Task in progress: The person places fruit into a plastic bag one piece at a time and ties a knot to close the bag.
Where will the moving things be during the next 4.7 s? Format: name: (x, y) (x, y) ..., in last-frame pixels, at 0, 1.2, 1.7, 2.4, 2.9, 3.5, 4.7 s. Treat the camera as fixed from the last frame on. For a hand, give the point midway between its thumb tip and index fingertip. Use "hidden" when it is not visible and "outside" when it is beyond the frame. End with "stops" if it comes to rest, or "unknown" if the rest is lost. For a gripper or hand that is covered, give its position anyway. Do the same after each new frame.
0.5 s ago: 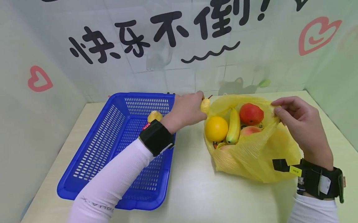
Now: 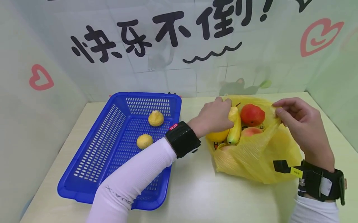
yellow pear with stem: (233, 114) (249, 118) (254, 119) (245, 121) stops
left hand: (225, 115) (247, 122) (251, 125) (236, 120) (197, 106) (153, 131) (148, 146)
right hand: (269, 109) (263, 110) (262, 110) stops

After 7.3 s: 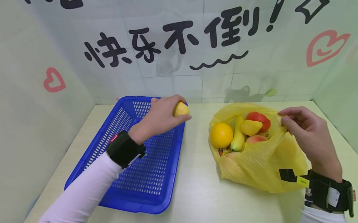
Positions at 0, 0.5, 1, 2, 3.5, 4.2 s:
pale yellow lemon: (181, 110) (205, 113) (227, 123) (248, 130) (249, 136) (245, 135)
left hand: (186, 110) (209, 113) (228, 123) (246, 131) (245, 136) (240, 127)

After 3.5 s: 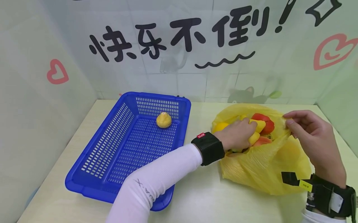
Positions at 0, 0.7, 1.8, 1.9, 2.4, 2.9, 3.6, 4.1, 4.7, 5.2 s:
knobbly pointed yellow fruit: (164, 120) (164, 120) (164, 120) (164, 120) (168, 121) (167, 124) (168, 121) (175, 103) (204, 101) (229, 109)
left hand: (248, 138) (244, 129) (179, 112) (177, 115) (171, 123) (168, 124) (170, 122) (177, 105) (207, 103) (231, 111)

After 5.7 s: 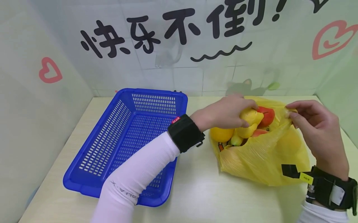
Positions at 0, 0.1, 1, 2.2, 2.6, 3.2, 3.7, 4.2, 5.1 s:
knobbly pointed yellow fruit: (249, 116) (256, 118) (272, 124) hidden hidden (268, 123) stops
left hand: (248, 118) (254, 119) (267, 123) (267, 121) (267, 123) (265, 123) (236, 122) (215, 111) (209, 116)

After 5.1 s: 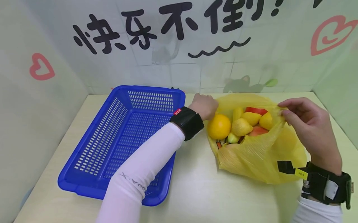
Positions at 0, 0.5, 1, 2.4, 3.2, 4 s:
left hand: (207, 113) (205, 105) (205, 124) (205, 102) (202, 98) (197, 101)
right hand: (274, 109) (275, 109) (276, 109) (274, 109) (237, 115) (219, 149)

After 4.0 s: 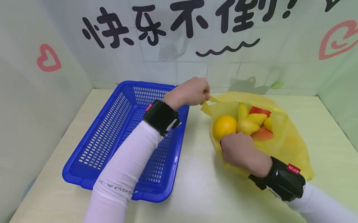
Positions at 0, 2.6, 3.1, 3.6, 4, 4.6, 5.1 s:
yellow plastic bag: (262, 139) (247, 133) (243, 139) (240, 144) (242, 140) stops
left hand: (204, 100) (192, 64) (196, 88) (218, 118) (218, 120) (206, 119) (211, 126)

